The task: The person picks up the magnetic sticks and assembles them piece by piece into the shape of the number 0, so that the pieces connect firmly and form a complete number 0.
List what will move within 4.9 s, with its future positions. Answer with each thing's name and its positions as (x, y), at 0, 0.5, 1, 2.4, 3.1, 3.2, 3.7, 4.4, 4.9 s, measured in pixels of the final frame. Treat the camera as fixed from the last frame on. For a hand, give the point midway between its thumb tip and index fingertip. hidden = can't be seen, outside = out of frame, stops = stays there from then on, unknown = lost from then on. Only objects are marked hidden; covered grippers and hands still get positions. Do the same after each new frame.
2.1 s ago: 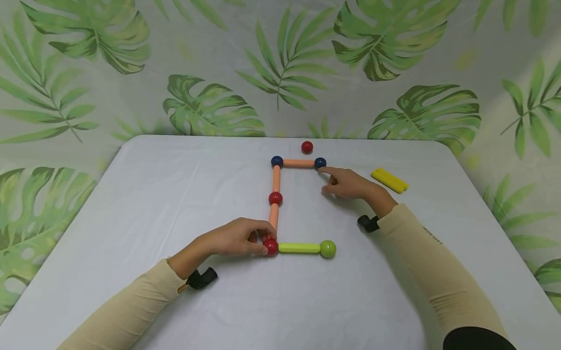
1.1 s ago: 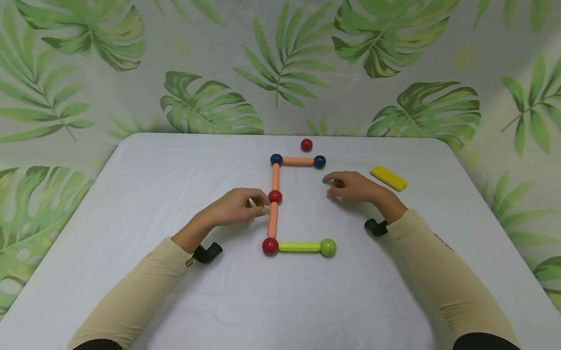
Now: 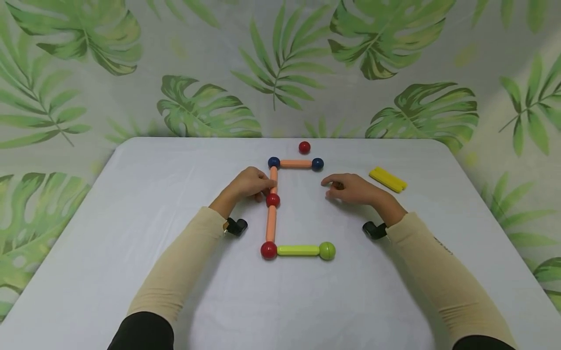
yellow magnetic stick: (385, 182) (385, 182) (385, 182) (385, 182) hidden hidden hidden (379, 182) (375, 189)
right hand: (328, 190) (328, 190) (328, 190) (335, 190) (345, 182) (352, 178) (368, 170) (382, 179) (375, 185)

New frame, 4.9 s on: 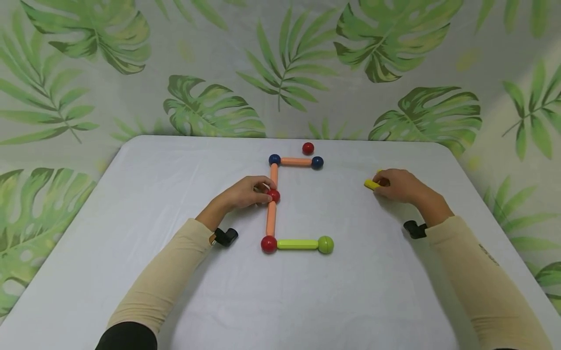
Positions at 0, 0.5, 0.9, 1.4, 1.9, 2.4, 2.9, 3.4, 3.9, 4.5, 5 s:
yellow magnetic stick: (378, 191) (375, 196) (376, 197) (375, 198) (344, 188) (326, 176) (322, 173) (321, 172) (320, 175) (318, 182) (318, 182)
right hand: (378, 186) (369, 190) (368, 193) (369, 191) (342, 180) (327, 168) (326, 166) (324, 165) (323, 167) (325, 170) (329, 158)

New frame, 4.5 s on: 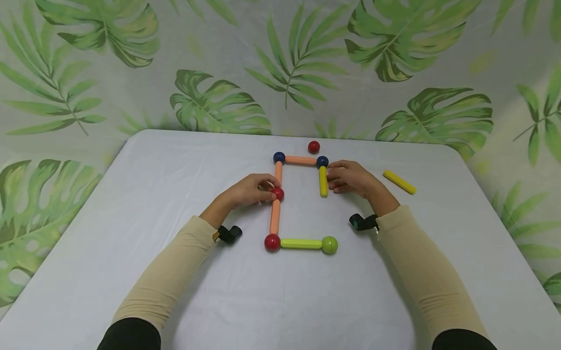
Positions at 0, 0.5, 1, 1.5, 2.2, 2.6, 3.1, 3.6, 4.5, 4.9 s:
red magnetic ball: (314, 147) (314, 147) (314, 147) (315, 147) (331, 151) (346, 158) (342, 194) (333, 202) stops
right hand: (331, 170) (335, 157) (331, 149) (323, 147) (332, 152) (345, 159) (342, 192) (329, 195) (325, 199) (324, 199)

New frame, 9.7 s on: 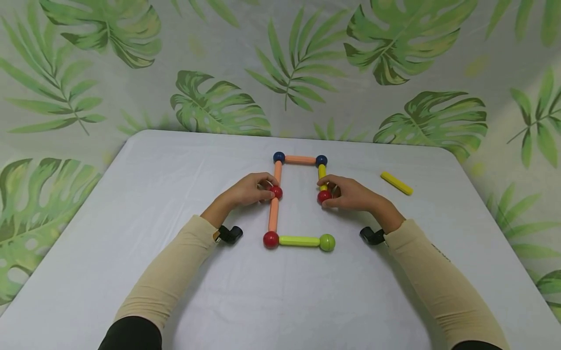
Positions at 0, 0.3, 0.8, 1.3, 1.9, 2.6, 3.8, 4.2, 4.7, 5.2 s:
yellow magnetic stick: (396, 183) (396, 183) (396, 183) (396, 183) (396, 183) (396, 183) (384, 192) (358, 196) (348, 201) (335, 207)
right hand: (323, 195) (323, 194) (323, 192) (323, 191) (334, 191) (398, 175) (381, 189) (356, 188) (347, 193) (336, 197)

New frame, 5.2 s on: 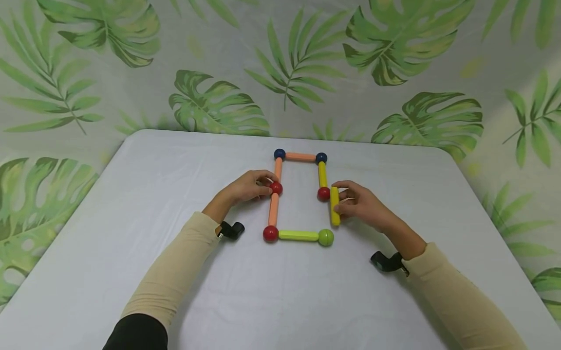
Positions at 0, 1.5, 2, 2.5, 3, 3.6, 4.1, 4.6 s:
yellow magnetic stick: (335, 206) (326, 214) stops

